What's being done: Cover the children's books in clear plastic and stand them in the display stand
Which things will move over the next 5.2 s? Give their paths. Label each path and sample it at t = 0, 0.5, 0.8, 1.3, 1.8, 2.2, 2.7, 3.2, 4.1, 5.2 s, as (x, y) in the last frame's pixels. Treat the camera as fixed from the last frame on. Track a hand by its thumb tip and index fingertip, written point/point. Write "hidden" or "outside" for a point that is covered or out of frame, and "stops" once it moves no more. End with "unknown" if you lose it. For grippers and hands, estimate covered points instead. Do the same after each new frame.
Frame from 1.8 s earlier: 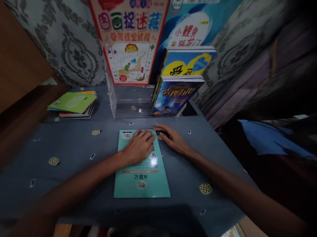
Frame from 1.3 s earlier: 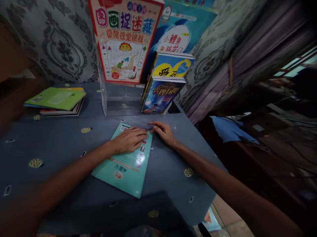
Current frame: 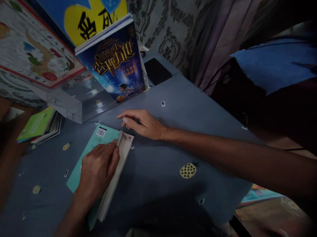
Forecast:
teal-backed Journey to the West (西游记) children's book: (99, 168) (96, 167) (98, 172) (98, 163) (96, 162) (98, 150) (99, 150) (99, 152) (96, 171) (103, 164)
left hand: (117, 148)/(121, 148) (127, 151)/(122, 142) (112, 152)/(111, 140) (100, 152)/(96, 140) (104, 196)/(103, 167) (114, 177)/(115, 161) (111, 176)/(115, 167) (110, 177)/(114, 168) (109, 193)/(95, 170) (93, 159)/(92, 148)
right hand: (122, 118)/(116, 121) (122, 132)/(129, 139) (124, 136)/(129, 144) (111, 129)/(106, 128) (113, 126)/(107, 124) (116, 133)/(110, 135) (119, 150)/(113, 153) (118, 152)/(120, 157) (124, 202)/(121, 185) (128, 190)/(123, 180)

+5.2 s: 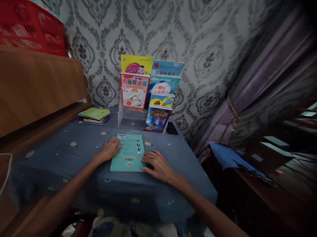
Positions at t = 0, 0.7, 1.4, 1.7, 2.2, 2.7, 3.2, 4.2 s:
teal-backed Journey to the West (西游记) children's book: (128, 151) (129, 153) (130, 154) (130, 155) (130, 153) (129, 153) (130, 151) (130, 144)
left hand: (120, 146)/(120, 142) (127, 137)/(131, 135) (136, 137)/(143, 135) (137, 137)/(143, 135) (138, 138)/(144, 136) (137, 139)/(143, 138) stops
right hand: (140, 168)/(139, 162) (133, 148)/(131, 145) (142, 141)/(140, 135) (142, 140)/(140, 135) (143, 142)/(139, 137) (142, 144)/(139, 138) (141, 178)/(140, 149) (140, 163)/(142, 140)

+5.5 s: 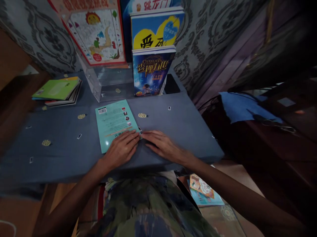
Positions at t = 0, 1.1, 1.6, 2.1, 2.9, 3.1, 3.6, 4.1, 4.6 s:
teal-backed Journey to the West (西游记) children's book: (117, 125) (115, 124) (114, 124) (107, 128) (103, 132) stops
left hand: (136, 144)/(142, 138) (106, 156)/(113, 145) (109, 163)/(114, 151) (119, 166)/(124, 157) (126, 144)/(134, 136) (126, 131)/(133, 126) (127, 122)/(134, 116) (134, 151)/(131, 130) (124, 127)/(126, 117)
right hand: (147, 144)/(138, 136) (144, 144)/(137, 141) (141, 132)/(136, 132) (129, 117)/(123, 118) (130, 115)/(123, 113) (132, 113)/(125, 111) (132, 113)/(126, 111) (128, 121)/(122, 116) (127, 125)/(124, 116)

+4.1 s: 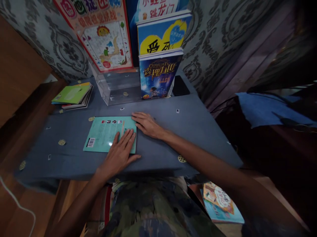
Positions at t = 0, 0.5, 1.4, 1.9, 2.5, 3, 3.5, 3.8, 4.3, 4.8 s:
teal-backed Journey to the West (西游记) children's book: (111, 134) (111, 134) (113, 155) (114, 162) (111, 161) (118, 156) (127, 129) (130, 126) (132, 127) (132, 128)
left hand: (141, 154)/(138, 133) (131, 130)/(133, 120) (135, 155)/(144, 144) (121, 199)/(125, 164) (109, 181)/(110, 160) (58, 184)/(98, 161) (97, 102)/(109, 106) (103, 104)/(115, 106) (117, 116)/(117, 110) (123, 114)/(126, 111)
right hand: (135, 124)/(129, 119) (133, 128)/(131, 119) (140, 168)/(139, 149) (138, 169)/(136, 158) (133, 163)/(128, 148) (134, 143)/(134, 128) (139, 130)/(137, 128) (138, 119)/(138, 120) (148, 118)/(146, 115) (146, 115)/(142, 110)

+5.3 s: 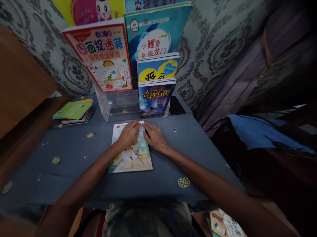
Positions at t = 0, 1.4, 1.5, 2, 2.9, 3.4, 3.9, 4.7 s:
left hand: (138, 129)/(142, 125) (139, 129)/(144, 124) (140, 129)/(144, 125) (140, 129)/(144, 124) (142, 130)/(145, 125) (142, 130)/(145, 125) (143, 131)/(146, 127) (145, 157)/(150, 149)
right hand: (144, 132)/(140, 125) (143, 132)/(141, 124) (143, 132)/(141, 125) (143, 132)/(141, 126) (144, 136)/(141, 131) (146, 146)/(142, 139) (146, 165)/(143, 150) (145, 171)/(144, 151)

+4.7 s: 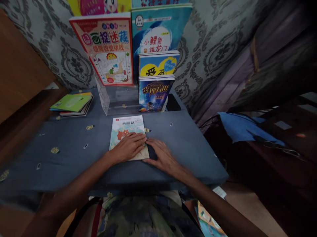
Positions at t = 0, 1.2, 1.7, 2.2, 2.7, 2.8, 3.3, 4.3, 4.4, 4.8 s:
left hand: (144, 147)/(148, 140) (139, 163)/(147, 157) (142, 161)/(146, 153) (140, 156)/(143, 153) (141, 160)/(145, 154) (142, 160)/(144, 154) (144, 154)/(147, 149) (141, 124)/(145, 121) (140, 124)/(144, 120) (122, 117)/(122, 115)
right hand: (143, 160)/(143, 142) (151, 168)/(144, 157) (152, 165)/(146, 154) (156, 159)/(150, 148) (152, 166)/(145, 160) (152, 166)/(145, 160) (152, 166)/(144, 161) (143, 141)/(140, 133) (142, 136)/(139, 128) (139, 126)/(137, 119)

